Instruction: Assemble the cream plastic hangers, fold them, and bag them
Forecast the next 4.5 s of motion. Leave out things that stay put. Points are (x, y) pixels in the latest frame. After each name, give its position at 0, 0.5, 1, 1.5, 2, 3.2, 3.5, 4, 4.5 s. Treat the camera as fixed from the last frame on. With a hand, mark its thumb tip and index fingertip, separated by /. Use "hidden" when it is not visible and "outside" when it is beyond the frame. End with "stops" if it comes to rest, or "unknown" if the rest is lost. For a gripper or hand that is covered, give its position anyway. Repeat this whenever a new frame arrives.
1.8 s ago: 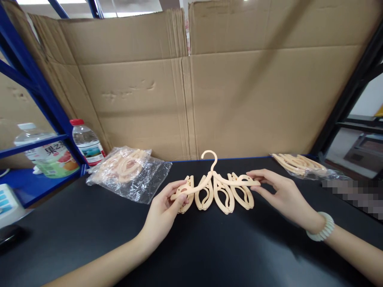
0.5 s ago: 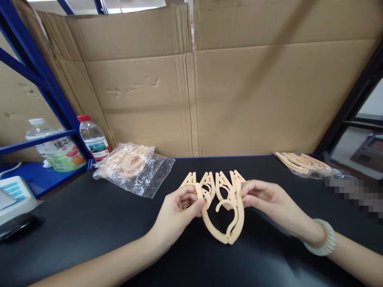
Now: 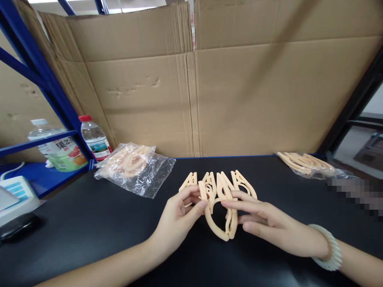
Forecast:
cream folding plastic hanger: (220, 211) (220, 210) (222, 213) (244, 191) (265, 186) (256, 178) (245, 167) stops
cream folding plastic hanger: (243, 186) (243, 186) (243, 186) (243, 186) (243, 186) (236, 175) (230, 166) stops
cream folding plastic hanger: (224, 186) (224, 186) (224, 186) (224, 186) (224, 186) (219, 178) (214, 168) stops
cream folding plastic hanger: (209, 187) (209, 187) (209, 187) (209, 187) (209, 187) (203, 175) (199, 166) stops
cream folding plastic hanger: (189, 184) (189, 184) (189, 184) (189, 184) (189, 184) (187, 177) (182, 168) stops
clear plastic bag: (145, 171) (145, 171) (145, 171) (145, 171) (145, 171) (145, 171) (145, 171) (141, 172) (214, 211)
left hand: (210, 202)/(212, 193) (215, 210)/(214, 193) (214, 210)/(207, 213) (209, 227)/(225, 208) (206, 237)/(234, 220) (216, 213)/(211, 188) (205, 191)/(203, 169) (169, 178)/(163, 173) (207, 223)/(223, 203)
right hand: (243, 226)/(222, 204) (247, 238)/(224, 204) (249, 243)/(223, 210) (259, 197)/(238, 183) (260, 179)/(257, 187) (229, 207)/(221, 182) (222, 189)/(216, 170) (231, 198)/(222, 184) (256, 164)/(246, 163)

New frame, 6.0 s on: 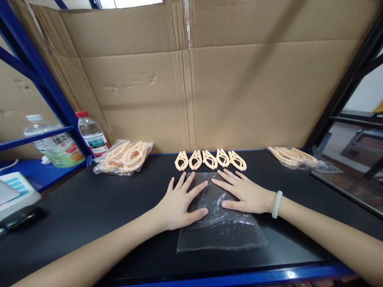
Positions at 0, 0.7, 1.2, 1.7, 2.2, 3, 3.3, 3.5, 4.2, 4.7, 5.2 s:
cream folding plastic hanger: (237, 161) (237, 160) (240, 167) (250, 166) (246, 162) (231, 207) (227, 189) (226, 183) (222, 185) stops
cream folding plastic hanger: (223, 158) (223, 158) (223, 158) (223, 158) (223, 158) (223, 158) (223, 158) (223, 158) (222, 157) (239, 161) (257, 170)
clear plastic bag: (215, 211) (219, 202) (219, 202) (219, 202) (219, 202) (217, 198) (216, 199) (215, 199) (217, 202) stops
left hand: (206, 212)/(208, 183) (209, 232)/(226, 209) (209, 230)/(224, 214) (201, 215)/(211, 218) (205, 215)/(217, 213) (208, 223)/(223, 199) (208, 224)/(224, 199) (209, 223)/(225, 200) (209, 223)/(223, 212) (203, 220)/(218, 214) (203, 217)/(219, 211)

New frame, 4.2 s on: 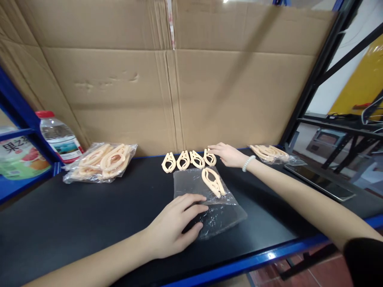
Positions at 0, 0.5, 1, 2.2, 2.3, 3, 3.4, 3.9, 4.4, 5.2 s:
cream folding plastic hanger: (209, 158) (225, 160) (240, 168) (187, 188) (187, 187) (184, 186) (182, 183) stops
cream folding plastic hanger: (197, 159) (197, 159) (197, 159) (197, 159) (197, 159) (197, 159) (197, 159) (197, 159) (197, 160) (216, 158)
left hand: (198, 223)/(211, 211) (193, 221)/(206, 213) (193, 218)/(207, 210) (184, 218)/(207, 202) (184, 217)/(206, 202) (178, 214)/(200, 197) (181, 210)/(201, 198) (187, 217)/(204, 218) (184, 225)/(203, 225) (188, 214)/(206, 210)
right hand: (222, 158)/(207, 154) (235, 161)/(226, 158) (255, 167)/(250, 164) (193, 217)/(189, 212) (193, 215)/(190, 211) (191, 221)/(184, 211) (185, 241)/(182, 208) (206, 149)/(196, 145) (206, 158)/(192, 156) (226, 151)/(222, 152)

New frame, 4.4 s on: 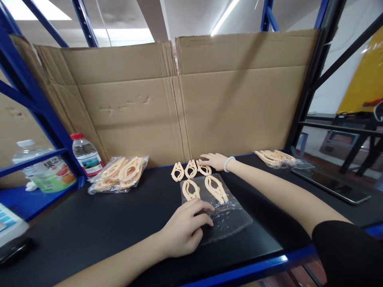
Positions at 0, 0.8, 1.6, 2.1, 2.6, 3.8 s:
cream folding plastic hanger: (204, 167) (222, 165) (220, 168) (218, 178) (217, 187) (212, 188)
left hand: (195, 228)/(213, 227) (199, 217)/(215, 214) (201, 212)/(214, 207) (197, 209)/(210, 197) (197, 210)/(213, 199) (193, 224)/(201, 224)
right hand: (212, 165)/(199, 164) (231, 158)/(227, 159) (236, 153)/(232, 149) unknown

